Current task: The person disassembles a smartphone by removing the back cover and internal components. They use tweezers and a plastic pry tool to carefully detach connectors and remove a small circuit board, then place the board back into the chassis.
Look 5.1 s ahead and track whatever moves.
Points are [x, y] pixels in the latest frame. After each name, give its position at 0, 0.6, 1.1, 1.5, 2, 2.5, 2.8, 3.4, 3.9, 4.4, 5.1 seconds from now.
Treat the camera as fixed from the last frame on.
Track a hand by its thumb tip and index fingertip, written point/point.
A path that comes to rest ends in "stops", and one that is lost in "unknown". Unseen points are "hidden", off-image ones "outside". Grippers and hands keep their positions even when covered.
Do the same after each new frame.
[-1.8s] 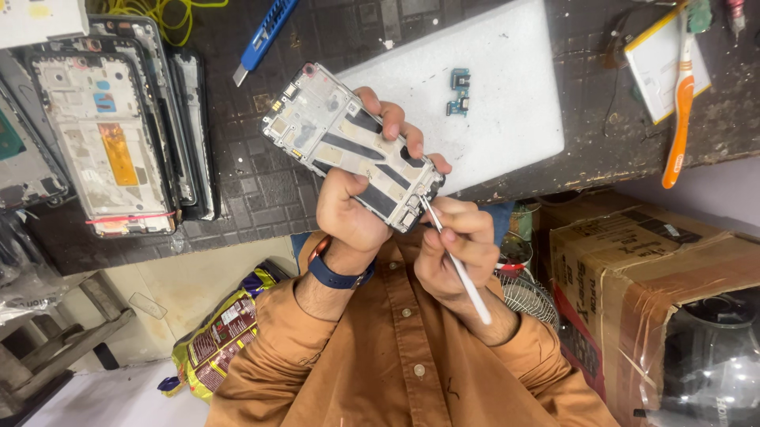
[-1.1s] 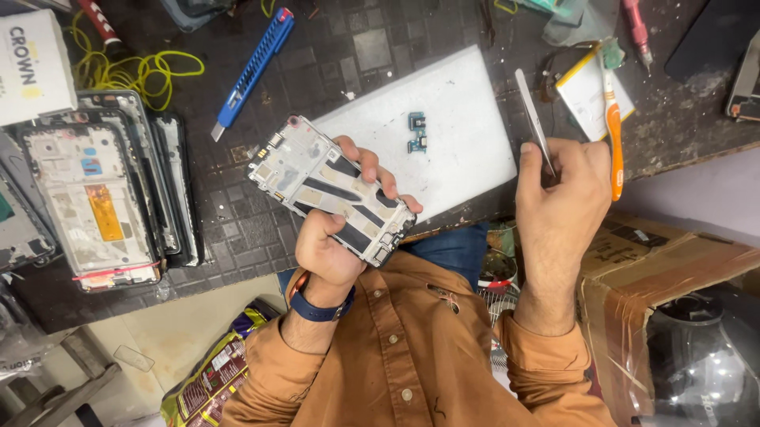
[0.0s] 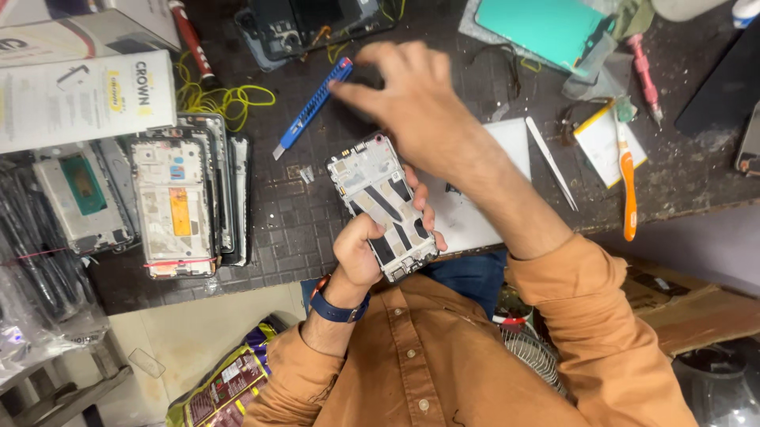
blue utility knife: [313, 106] [316, 127] [408, 96] [516, 231] [483, 261] [488, 255] [529, 254] [658, 245] [575, 256] [469, 264] [462, 264]
left hand: [378, 230]/[414, 176] [373, 231]/[406, 173] [368, 232]/[398, 175] [369, 235]/[397, 174] [371, 234]/[399, 174] [372, 235]/[400, 175] [374, 235]/[402, 177] [377, 234]/[404, 182] [379, 234]/[404, 183] [376, 235]/[408, 175] [378, 237]/[411, 184]
right hand: [380, 107]/[336, 84] [334, 123]/[321, 105] [419, 101]/[418, 85] [509, 238]/[519, 229] [476, 269]/[478, 257] [497, 268]/[490, 254] [507, 268]/[525, 251] [630, 252]/[633, 237] [495, 259]/[499, 247] [441, 255]/[448, 246] [436, 256]/[443, 247]

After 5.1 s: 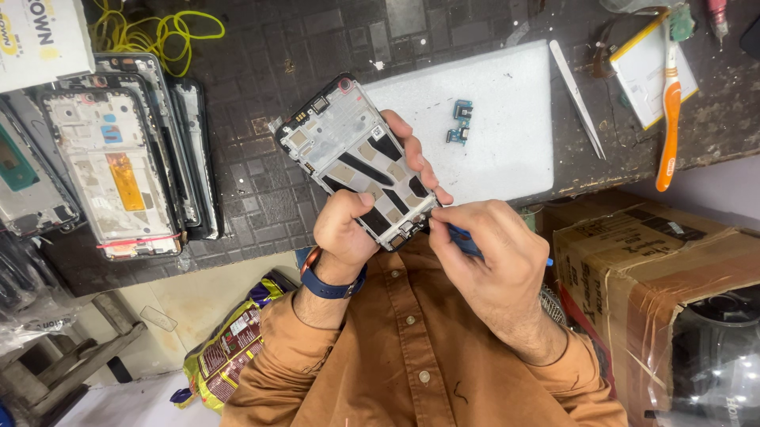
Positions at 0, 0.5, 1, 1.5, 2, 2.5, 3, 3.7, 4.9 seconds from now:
blue utility knife: [468, 242] [538, 286] [534, 278] [477, 238] [548, 295] [475, 224] [545, 275] [468, 220] [466, 236]
left hand: [364, 205]/[402, 134] [368, 208]/[399, 128] [373, 203]/[401, 128] [361, 202]/[404, 127] [370, 201]/[407, 126] [364, 194]/[405, 126] [370, 197]/[406, 119] stops
right hand: [436, 221]/[444, 213] [428, 224]/[435, 215] [422, 221]/[427, 208] [435, 219]/[437, 206] [426, 222]/[430, 207] [434, 213]/[433, 200] [433, 220]/[435, 211] [430, 206]/[433, 198] [444, 225]/[445, 207]

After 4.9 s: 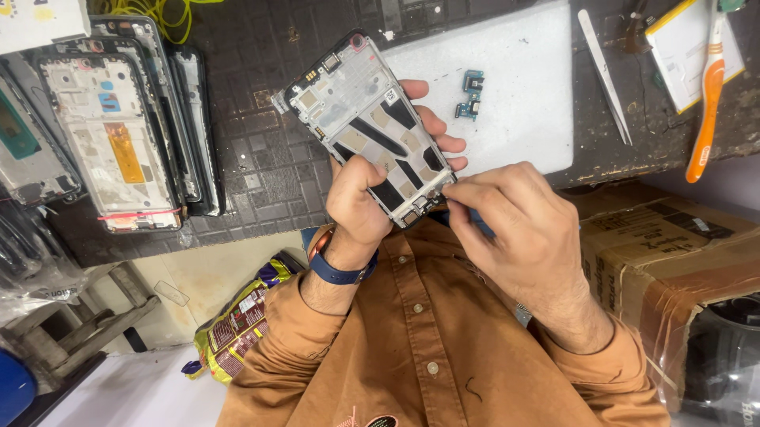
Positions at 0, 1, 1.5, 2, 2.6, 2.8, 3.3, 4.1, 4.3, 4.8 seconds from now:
blue utility knife: [479, 218] [489, 223] [587, 225] [569, 224] [484, 225] [484, 224] [512, 210] [589, 214] [595, 228] [561, 229]
left hand: [376, 175]/[418, 87] [372, 175]/[415, 84] [370, 166]/[414, 85] [366, 161]/[410, 89] [363, 160]/[410, 87] [363, 159]/[410, 85] [364, 159]/[413, 82] [374, 165]/[423, 90] [376, 165]/[424, 87] [365, 155]/[413, 80]
right hand: [456, 207]/[458, 187] [472, 214]/[466, 187] [464, 204]/[462, 187] [461, 199]/[458, 187] [457, 196]/[459, 192] [456, 195]/[459, 193] [483, 203]/[493, 194] [458, 215]/[451, 207] [457, 216]/[449, 204] [451, 211]/[441, 198]

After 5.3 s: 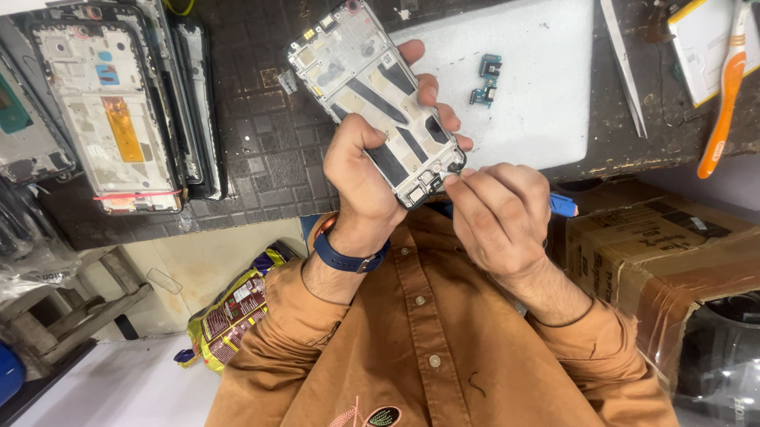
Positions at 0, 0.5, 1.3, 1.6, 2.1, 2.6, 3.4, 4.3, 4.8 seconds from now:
silver phone chassis with black strips: [376, 102] [381, 103] [380, 101] [382, 100] [381, 101] [383, 101] [382, 99] [387, 104] [392, 103]
blue utility knife: [559, 204] [594, 191] [549, 199] [558, 199] [576, 201] [568, 205] [525, 187] [501, 205] [496, 204]
left hand: [375, 128]/[418, 46] [386, 135]/[429, 54] [380, 129]/[425, 48] [385, 133]/[426, 48] [389, 129]/[430, 46] [387, 132]/[429, 46] [382, 129]/[432, 46] [386, 134]/[446, 53] [389, 134]/[447, 60]
right hand: [460, 180]/[451, 177] [468, 197]/[456, 180] [466, 182]/[454, 179] [462, 185]/[455, 176] [460, 192]/[452, 177] [478, 199]/[463, 168] [530, 217]/[524, 151] [502, 225]/[468, 196] [499, 220]/[460, 196]

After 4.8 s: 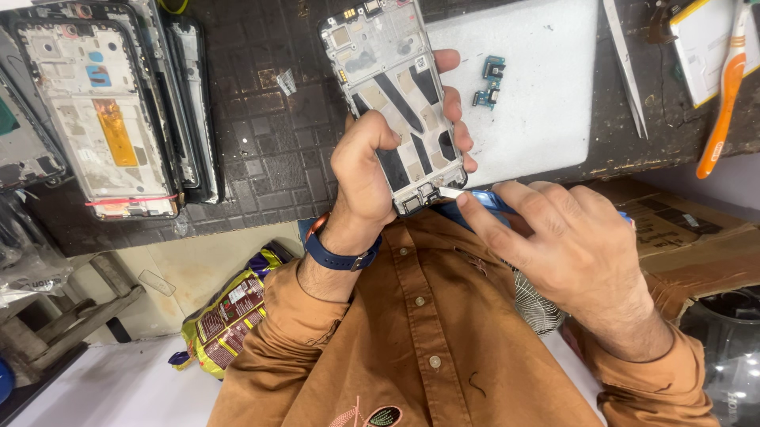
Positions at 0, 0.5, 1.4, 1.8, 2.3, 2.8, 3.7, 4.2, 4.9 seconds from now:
silver phone chassis with black strips: [393, 102] [384, 100] [376, 100] [376, 96] [385, 98] [384, 97] [386, 95] [387, 96] [397, 101]
metal tweezers: [625, 64] [625, 64] [625, 64] [625, 64] [625, 64] [625, 64] [627, 54] [694, 131] [553, 181]
blue utility knife: [499, 204] [490, 201] [492, 184] [498, 180] [512, 191] [549, 173] [712, 24] stops
left hand: [391, 133]/[449, 57] [380, 123]/[441, 46] [377, 117]/[412, 40] [379, 112]/[415, 33] [384, 115]/[430, 40] [383, 125]/[435, 41] [384, 126]/[440, 44] [380, 129]/[439, 42] [384, 132]/[450, 58]
right hand: [502, 221]/[463, 196] [477, 210]/[456, 190] [474, 179]/[465, 167] [476, 177]/[460, 160] [488, 186]/[459, 162] [543, 199]/[532, 134] [634, 92]/[652, 77] [669, 129]/[671, 131] [507, 184]/[533, 175]

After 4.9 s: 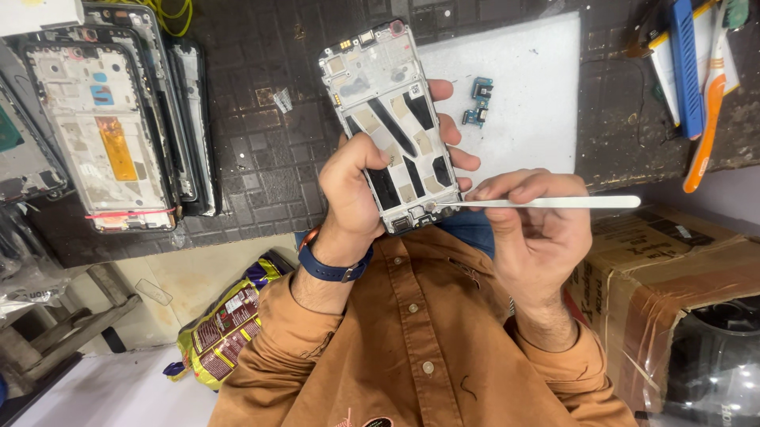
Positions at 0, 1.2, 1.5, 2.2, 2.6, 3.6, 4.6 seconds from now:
metal tweezers: [538, 203] [524, 175] [521, 183] [513, 191] [522, 196] [533, 295] [564, 140]
tiny black phone component: hidden hidden hidden hidden hidden [433, 201] [517, 74]
left hand: [377, 156]/[440, 85] [377, 151]/[440, 95] [376, 147]/[440, 97] [373, 144]/[438, 94] [373, 145]/[438, 87] [378, 151]/[433, 80] [371, 151]/[426, 73]
right hand: [495, 204]/[520, 196] [481, 189]/[498, 179] [484, 191]/[503, 189] [485, 196]/[501, 182] [496, 205]/[500, 195] [469, 244]/[492, 250] [540, 117]/[547, 113]

